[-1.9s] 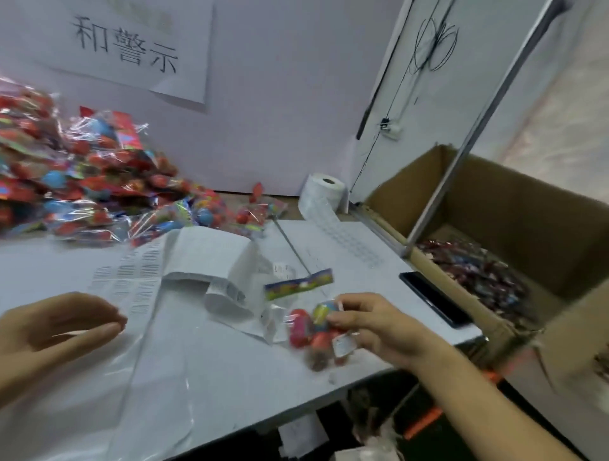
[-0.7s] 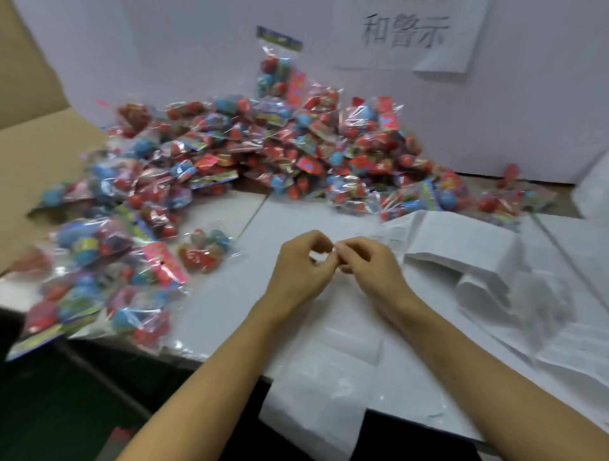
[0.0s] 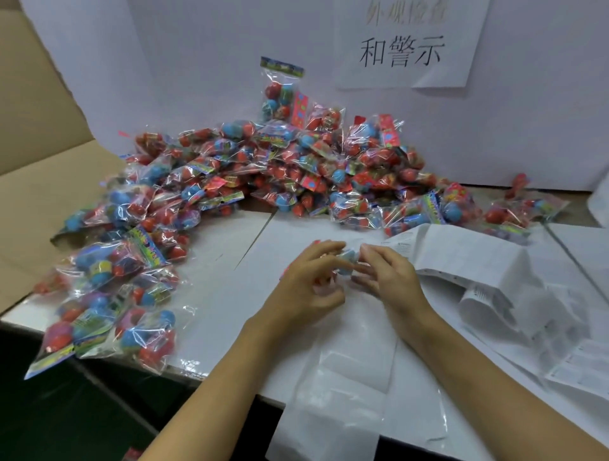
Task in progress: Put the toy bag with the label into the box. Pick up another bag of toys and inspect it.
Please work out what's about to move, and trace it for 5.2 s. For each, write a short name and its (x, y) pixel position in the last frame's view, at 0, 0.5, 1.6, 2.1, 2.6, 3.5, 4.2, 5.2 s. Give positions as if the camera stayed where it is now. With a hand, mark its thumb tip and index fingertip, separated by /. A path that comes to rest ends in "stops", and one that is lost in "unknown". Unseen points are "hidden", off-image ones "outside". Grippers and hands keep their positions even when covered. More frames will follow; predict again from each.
toy bag with red header: (338, 262) (353, 246) (355, 268) (354, 270) (354, 272) (333, 251) (343, 260) (350, 273)
left hand: (339, 289)/(352, 265) (330, 240)/(308, 236) (345, 261)/(345, 266) (343, 259)/(345, 266) (335, 249)/(349, 264) (351, 285)/(335, 245) (337, 247)/(344, 257) (341, 265)/(352, 268)
right hand: (360, 246)/(352, 249) (360, 256)/(363, 247) (353, 254)/(350, 255) (355, 255)/(349, 254) (354, 256)/(351, 255) (348, 254)/(344, 263) (348, 267)/(347, 269) (353, 256)/(349, 259)

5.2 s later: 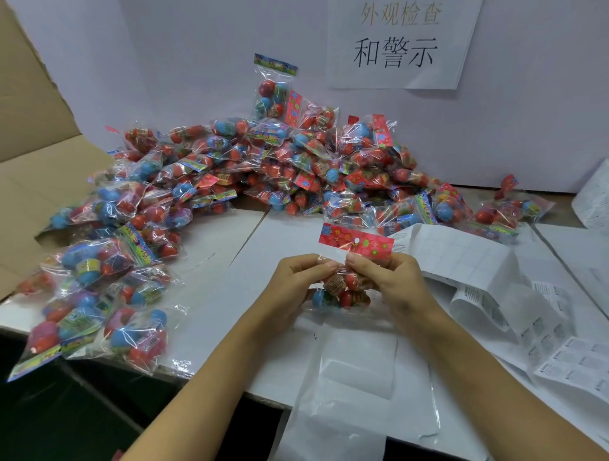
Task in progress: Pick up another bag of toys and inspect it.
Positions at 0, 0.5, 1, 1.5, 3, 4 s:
toy bag with red header: (346, 272) (342, 270) (345, 268) (353, 264) (337, 231) (361, 238)
left hand: (336, 264)/(347, 267) (333, 259)/(342, 263) (338, 254)/(343, 262) (357, 291)/(356, 268) (324, 270)/(322, 250) (349, 295)/(351, 256)
right hand: (348, 255)/(344, 258) (347, 254)/(342, 264) (347, 256)/(344, 265) (359, 247)/(353, 258) (361, 279)/(347, 273) (338, 267)/(345, 244)

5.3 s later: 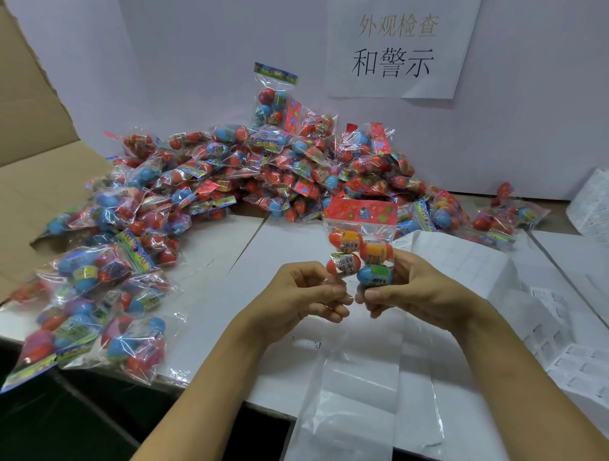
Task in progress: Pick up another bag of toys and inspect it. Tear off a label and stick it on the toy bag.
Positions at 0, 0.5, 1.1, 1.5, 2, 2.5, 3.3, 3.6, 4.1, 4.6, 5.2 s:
toy bag with red header: (360, 247) (360, 252) (348, 243) (303, 256) (299, 251) stops
long white label strip: (414, 247) (414, 247) (414, 247) (414, 247) (414, 247) (424, 252) (400, 252) (403, 253) (404, 256) (408, 244) (408, 245)
small white label: hidden hidden hidden hidden hidden hidden hidden hidden hidden (374, 261) (342, 268)
left hand: (341, 291)/(343, 289) (339, 293)/(347, 292) (313, 268)/(324, 268) (281, 269)/(272, 259) (363, 323)/(334, 298) (339, 301)/(337, 264) (335, 302)/(349, 297) (343, 301)/(342, 310) (351, 294)/(356, 300) (355, 305)/(347, 274) (334, 268)/(345, 278)
right hand: (367, 297)/(352, 263) (379, 300)/(353, 277) (382, 296)/(349, 264) (385, 286)/(356, 263) (393, 278)/(370, 259) (369, 278)/(360, 270) (342, 286)/(338, 285) (342, 293)/(340, 289) (346, 286)/(343, 289) (370, 258)/(367, 267) (332, 281)/(343, 252)

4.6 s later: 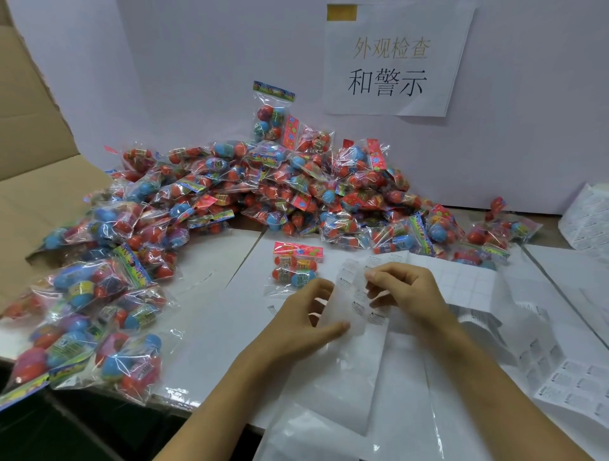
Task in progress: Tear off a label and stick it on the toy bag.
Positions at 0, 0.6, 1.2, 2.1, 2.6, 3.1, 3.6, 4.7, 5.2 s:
toy bag with red header: (296, 266) (296, 266) (296, 266) (346, 261) (326, 283) (329, 293) (343, 292) (319, 265) (313, 262)
long white label strip: (404, 261) (406, 261) (429, 273) stops
small white label: (371, 276) (340, 283) (350, 261) (402, 234) (384, 231) (389, 236) (411, 235) (336, 290) (332, 286)
left hand: (353, 321)/(344, 289) (331, 284)/(342, 293) (299, 292)/(285, 264) (329, 282)/(318, 279) (328, 272)/(329, 278) (326, 277)/(330, 278) (345, 290)/(335, 274) (334, 287)/(322, 263) (332, 287)/(314, 262)
right hand: (367, 273)/(364, 282) (330, 296)/(340, 267) (353, 280)/(355, 264) (357, 270)/(399, 233) (337, 292)/(379, 235) (337, 286)/(387, 235) (350, 277)/(405, 234) (338, 285)/(341, 291) (348, 274)/(374, 264)

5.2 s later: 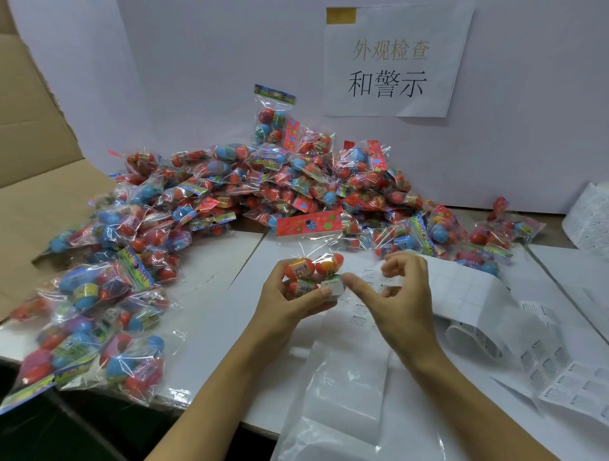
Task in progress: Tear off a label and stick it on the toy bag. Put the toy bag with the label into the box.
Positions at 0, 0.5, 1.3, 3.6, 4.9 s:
left hand: (332, 288)/(315, 264) (335, 286)/(319, 263) (327, 283)/(314, 262) (363, 359)/(359, 331) (285, 245)/(287, 234)
right hand: (349, 275)/(375, 266) (344, 279)/(342, 287) (340, 284)/(339, 274) outside (328, 283)/(321, 301)

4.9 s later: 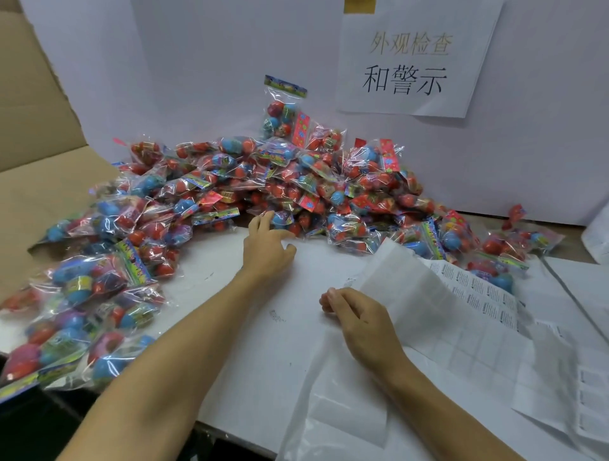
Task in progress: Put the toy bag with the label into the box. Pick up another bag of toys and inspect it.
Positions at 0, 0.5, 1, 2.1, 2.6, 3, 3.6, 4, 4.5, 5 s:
toy bag with blue-green header: (278, 221) (284, 227) (330, 278) (345, 300) (344, 295) (344, 295) (344, 297) (343, 300) (345, 300) (327, 278)
left hand: (289, 245)/(291, 234) (284, 236)/(279, 234) (332, 262)/(328, 263) (345, 280)/(346, 290) (341, 276)/(345, 287) (343, 277)/(346, 286) (343, 274)/(349, 285) (343, 271)/(348, 283) (347, 287)/(341, 293) (329, 254)/(325, 269)
right hand: (332, 290)/(323, 307) (334, 288)/(323, 305) (351, 267)/(344, 267) (355, 273)/(350, 279) (352, 277)/(348, 283) (353, 278)/(349, 279) (353, 278)/(349, 280) (353, 279)/(346, 279) (354, 277)/(349, 279) (341, 280)/(352, 274)

